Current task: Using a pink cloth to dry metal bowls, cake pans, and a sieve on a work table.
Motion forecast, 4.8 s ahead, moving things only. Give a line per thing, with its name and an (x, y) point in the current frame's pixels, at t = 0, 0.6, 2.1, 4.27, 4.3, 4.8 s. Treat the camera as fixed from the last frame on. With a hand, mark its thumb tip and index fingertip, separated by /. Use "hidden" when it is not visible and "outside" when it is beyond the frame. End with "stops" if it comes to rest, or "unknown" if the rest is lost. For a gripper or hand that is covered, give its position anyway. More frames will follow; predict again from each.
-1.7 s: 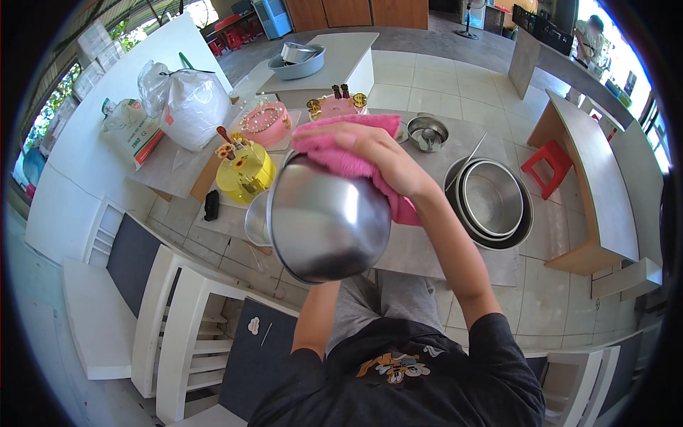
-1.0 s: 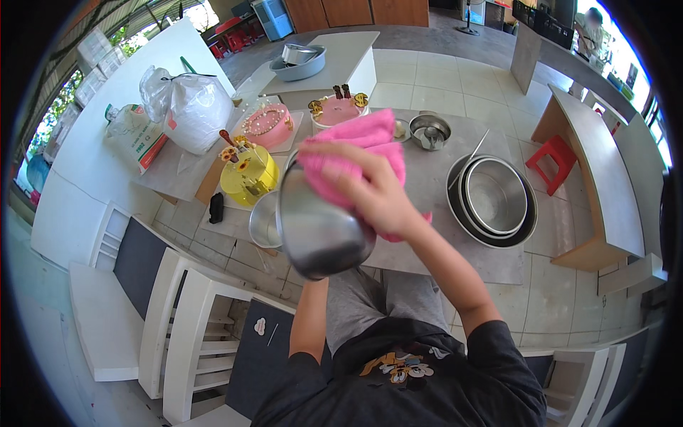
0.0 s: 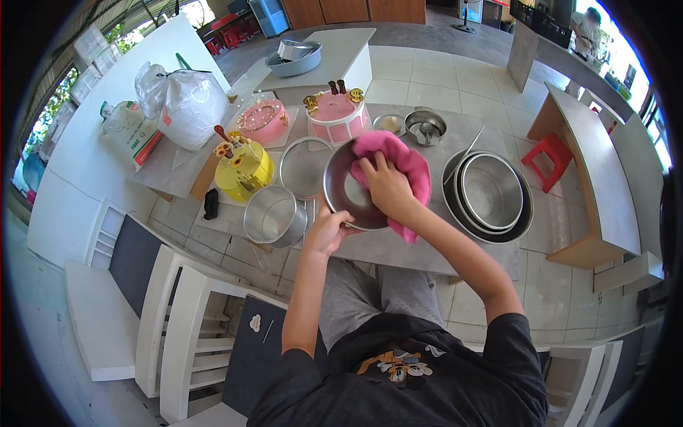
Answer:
pink cloth: (399, 165) (374, 170) (431, 233) (435, 234) (436, 235) (439, 238)
steel mixing bowl: (363, 186) (361, 197) (295, 207) stops
left hand: (353, 215)/(341, 184) (347, 226)/(324, 188) (281, 242)/(278, 237) (412, 183)/(401, 169) (444, 177)/(431, 167) (457, 167)/(459, 164)
right hand: (370, 181)/(357, 159) (342, 188)/(330, 169) (422, 263)/(423, 250) stops

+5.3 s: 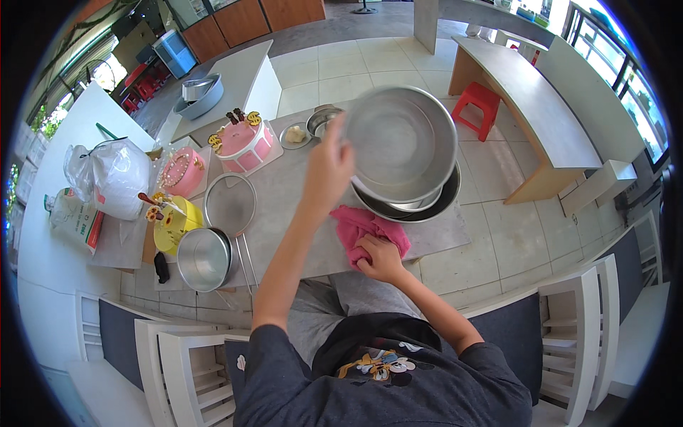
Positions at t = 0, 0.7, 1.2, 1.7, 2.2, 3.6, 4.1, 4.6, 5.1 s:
pink cloth: (369, 230) (322, 250) (266, 233) (275, 254) (269, 270) (267, 170) (231, 192) (252, 245) (226, 226)
round aluminium cake pan: (399, 144) (258, 228) (274, 226) (271, 250) (265, 266) (232, 221) (243, 220) (240, 229) (272, 246)
long thin metal spatula: (365, 135) (365, 135) (365, 135) (368, 142) (334, 180) (320, 201) stops
left hand: (345, 147)/(340, 115) (232, 258)/(221, 242) (235, 253)/(236, 235) (231, 271)/(242, 255) (228, 285)/(242, 267) (215, 246)/(201, 218) (210, 246)/(204, 223) (208, 245)/(209, 221) (221, 249)/(228, 231)
right hand: (362, 260)/(361, 245) (310, 196)/(306, 198) (279, 253)/(274, 238) (366, 119)/(377, 120) (317, 158)/(318, 151) (277, 207)/(267, 198) (240, 212)/(228, 193) (248, 247)/(235, 242) (243, 210)/(212, 211)

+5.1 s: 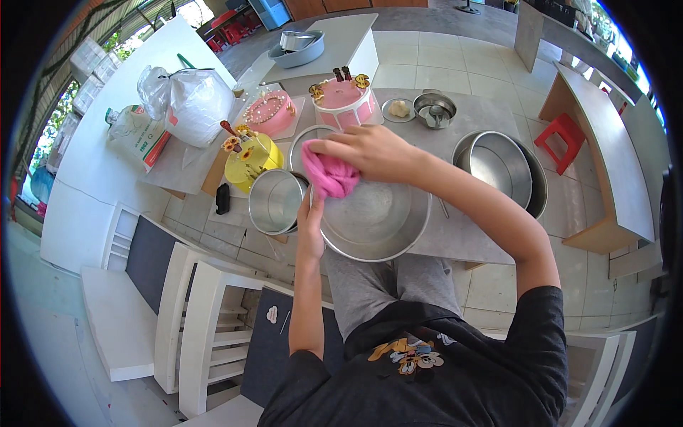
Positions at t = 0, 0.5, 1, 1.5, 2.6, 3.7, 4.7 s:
pink cloth: (329, 171) (373, 145) (372, 135) (387, 114) (387, 120) (397, 141) (387, 164)
round aluminium cake pan: (370, 205) (319, 158) (337, 169) (374, 178) (389, 196) (345, 140) (349, 140)
left hand: (312, 193)/(320, 177) (296, 185)/(266, 158) (290, 184)/(285, 158) (343, 198)/(308, 155) (363, 194)/(349, 155) (317, 162)/(283, 144) (330, 181)/(296, 168)
right hand: (350, 161)/(320, 152) (357, 169)/(364, 139) (370, 140)/(371, 122) (393, 145)/(370, 127) (377, 173)/(345, 163) (389, 141)/(399, 118) (373, 164)/(389, 137)

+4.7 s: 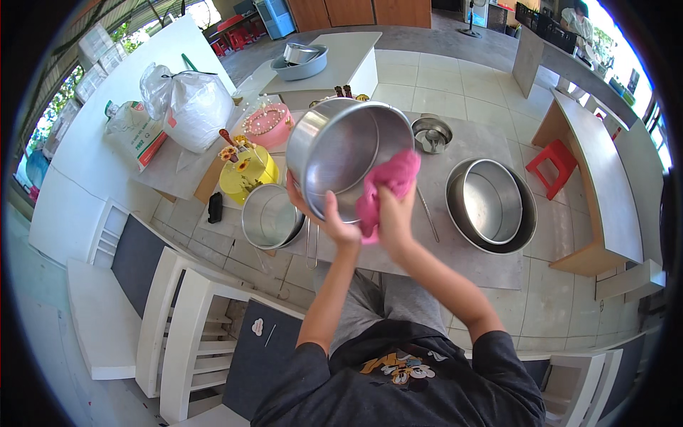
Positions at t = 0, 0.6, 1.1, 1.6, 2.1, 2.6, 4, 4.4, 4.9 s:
pink cloth: (386, 187) (400, 129) (403, 155) (395, 174) (432, 172) (370, 166) (408, 162) (322, 154) (383, 166)
round aluminium cake pan: (350, 160) (370, 185) (354, 151) (351, 154) (367, 174) (359, 143) (350, 162) (321, 136) (380, 166)
left hand: (329, 200)/(296, 184) (348, 191)/(321, 148) (349, 192)/(304, 167) (328, 191)/(292, 163) (310, 178)/(331, 170) (366, 176)/(353, 170) (282, 186)/(304, 164) (302, 192)/(299, 172) (370, 200)/(359, 191)
right hand: (372, 187)/(390, 161) (389, 158)/(363, 135) (405, 153)/(414, 127) (385, 173)/(399, 147) (408, 187)/(416, 182) (363, 194)/(365, 156) (425, 136)/(399, 119) (324, 202)/(307, 176) (347, 202)/(345, 164)

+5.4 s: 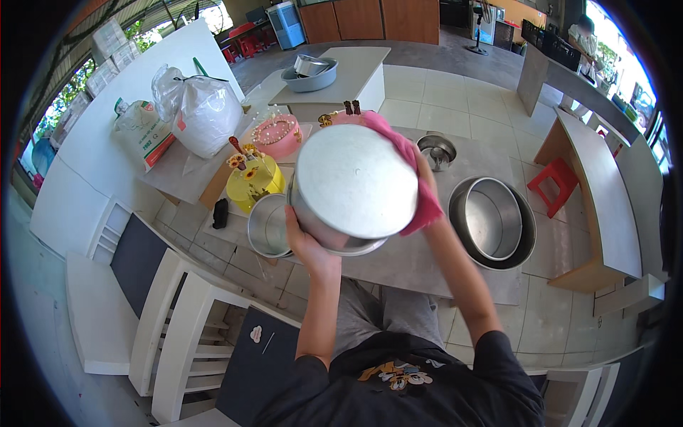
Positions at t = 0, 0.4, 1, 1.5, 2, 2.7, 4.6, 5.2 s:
pink cloth: (416, 176) (359, 167) (350, 188) (391, 147) (398, 189) (399, 215) (372, 236) (394, 191)
round aluminium cake pan: (352, 189) (332, 185) (335, 185) (360, 215) (336, 199) (336, 167) (355, 140) (329, 161)
left hand: (284, 209)/(304, 190) (276, 210)/(291, 187) (287, 205)/(305, 201) (319, 205)/(335, 205) (292, 223)/(308, 210) (314, 209)/(322, 196) (343, 198)/(341, 190) (371, 203)/(360, 203)
right hand: (411, 146)/(391, 142) (346, 226)/(325, 193) (360, 230)/(350, 206) (400, 186)/(397, 166) (404, 168)/(390, 162) (351, 250)/(361, 215) (347, 211)/(352, 188) (371, 193)/(398, 159)

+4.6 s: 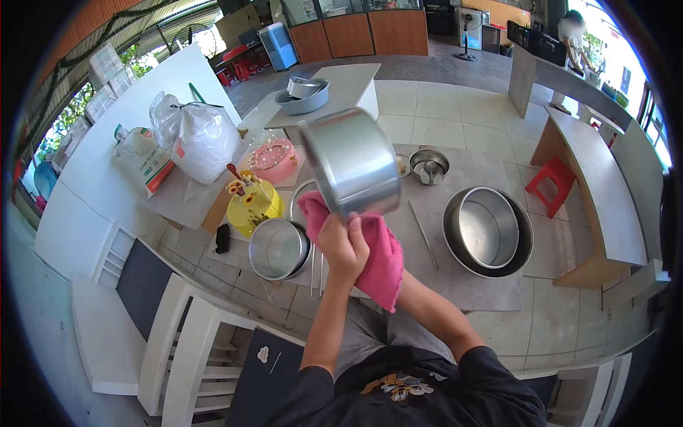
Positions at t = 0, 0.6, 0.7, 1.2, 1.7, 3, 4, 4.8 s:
pink cloth: (371, 254) (389, 210) (381, 171) (351, 178) (401, 203) (414, 208) (418, 273) (388, 215)
round aluminium cake pan: (350, 163) (326, 185) (332, 194) (322, 210) (365, 251) (363, 243) (377, 204) (382, 230)
left hand: (342, 220)/(340, 212) (368, 223)/(358, 224) (371, 236)/(360, 235) (340, 234)/(332, 244) (354, 258)/(329, 270) (304, 211)/(328, 221) (302, 229)/(329, 218) (364, 237)/(365, 238)
right hand: (347, 231)/(350, 209) (367, 215)/(391, 180) (366, 194)/(380, 153) (359, 222)/(335, 166) (401, 163)/(386, 189) (415, 175)/(396, 186) (392, 232)/(387, 226) (359, 206)/(356, 187)

